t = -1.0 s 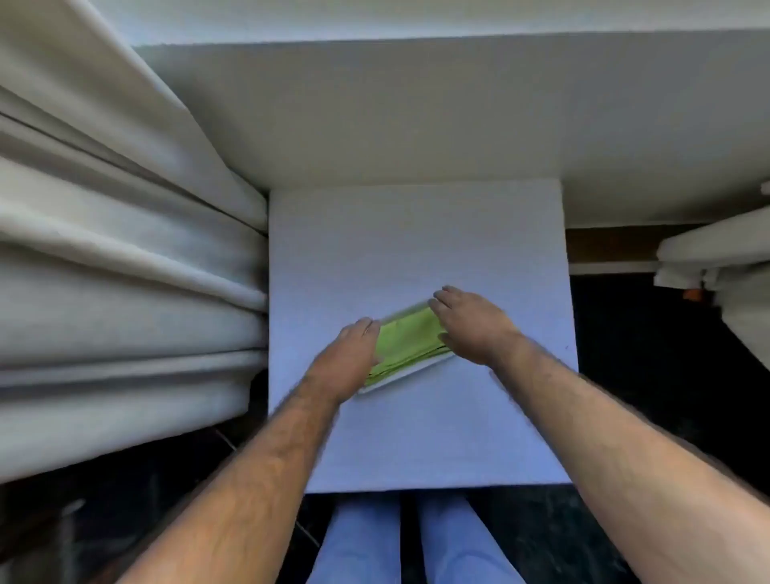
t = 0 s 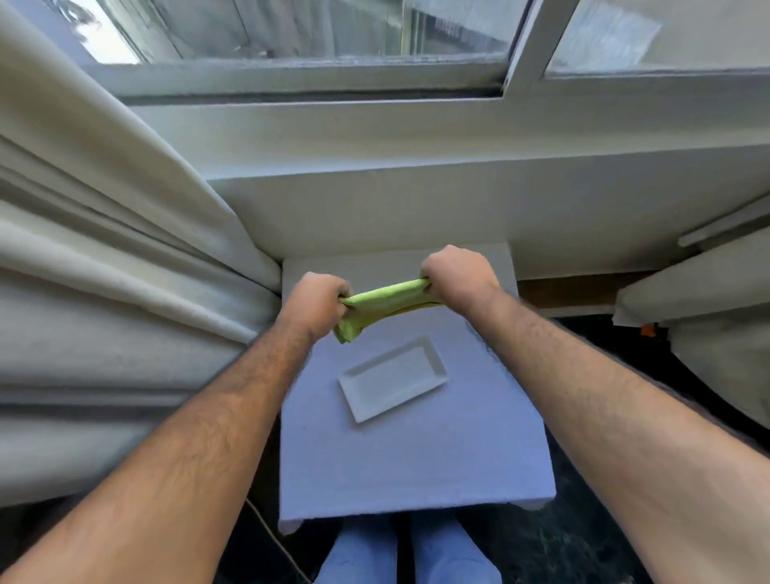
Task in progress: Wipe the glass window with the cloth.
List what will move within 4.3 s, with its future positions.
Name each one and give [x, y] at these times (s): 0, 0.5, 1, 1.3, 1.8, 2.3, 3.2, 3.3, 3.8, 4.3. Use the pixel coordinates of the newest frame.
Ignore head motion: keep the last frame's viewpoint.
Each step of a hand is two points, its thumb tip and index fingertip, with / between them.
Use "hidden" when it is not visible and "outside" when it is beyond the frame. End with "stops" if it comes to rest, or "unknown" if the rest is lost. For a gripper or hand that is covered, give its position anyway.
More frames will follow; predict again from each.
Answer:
folded green cloth: [385, 301] outside hidden hidden hidden hidden hidden hidden hidden hidden
left hand: [338, 311]/[347, 308] outside unknown
right hand: [437, 285]/[431, 283] outside unknown

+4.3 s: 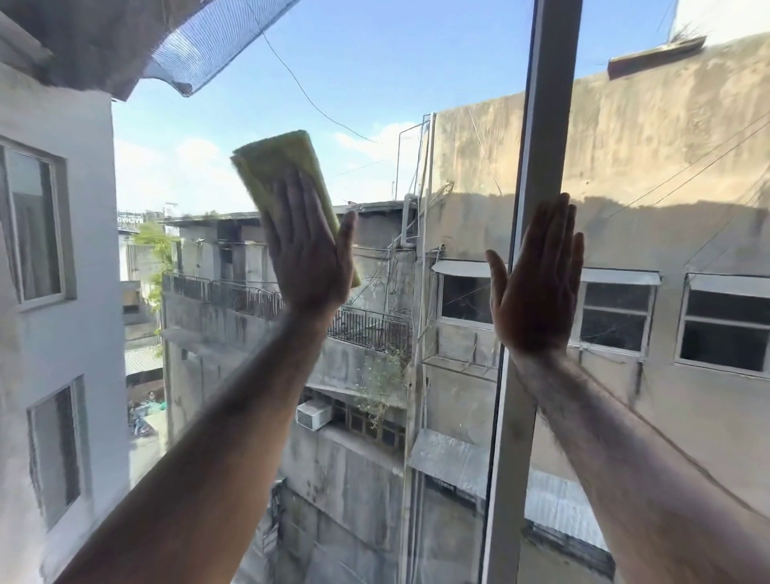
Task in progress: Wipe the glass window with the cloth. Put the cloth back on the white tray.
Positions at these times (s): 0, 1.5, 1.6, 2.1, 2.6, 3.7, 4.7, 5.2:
folded green cloth: [295, 217] [318, 327] [263, 275] [349, 333] [382, 233] [409, 301] [350, 567] outside
left hand: [349, 211]/[298, 171] [361, 353]/[338, 300] [315, 276]/[261, 243] [379, 371]/[369, 320] [444, 263]/[395, 213] [387, 256]/[385, 225] outside/[296, 562] outside
right hand: [498, 244]/[559, 204] [502, 242]/[558, 204] [502, 242]/[559, 204] [506, 242]/[559, 205] [509, 242]/[559, 205] [494, 250]/[559, 205] [409, 564]/[409, 546] outside

